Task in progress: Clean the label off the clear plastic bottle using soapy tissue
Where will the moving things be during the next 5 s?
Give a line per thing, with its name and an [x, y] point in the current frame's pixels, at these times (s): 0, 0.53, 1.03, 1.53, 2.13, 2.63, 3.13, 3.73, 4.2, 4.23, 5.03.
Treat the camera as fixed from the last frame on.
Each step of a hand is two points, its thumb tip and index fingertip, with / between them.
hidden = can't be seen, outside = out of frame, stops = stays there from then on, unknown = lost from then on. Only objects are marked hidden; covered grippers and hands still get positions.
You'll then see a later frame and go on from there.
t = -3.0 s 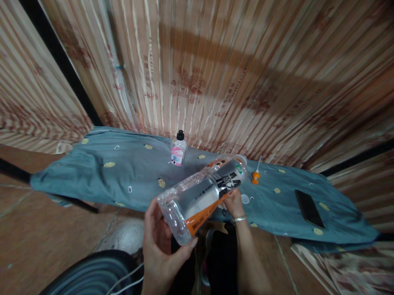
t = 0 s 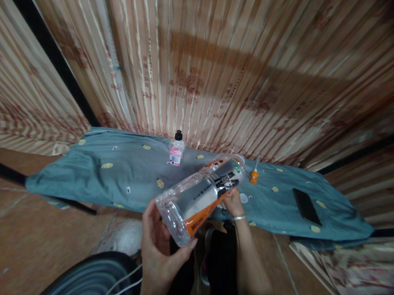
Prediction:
left hand: [196, 230]/[161, 198] [196, 235]/[163, 198] [195, 230]/[159, 199] [197, 231]/[161, 200] [193, 233]/[160, 198] [190, 232]/[161, 197] [191, 230]/[159, 195] [190, 226]/[161, 196] [190, 225]/[159, 196] stops
right hand: [214, 189]/[220, 185] [215, 189]/[220, 185] [215, 189]/[220, 185] [215, 189]/[222, 186] [216, 190]/[225, 186] [216, 190]/[225, 187] [215, 189]/[225, 184] [213, 188]/[226, 177] [215, 186]/[223, 183] stops

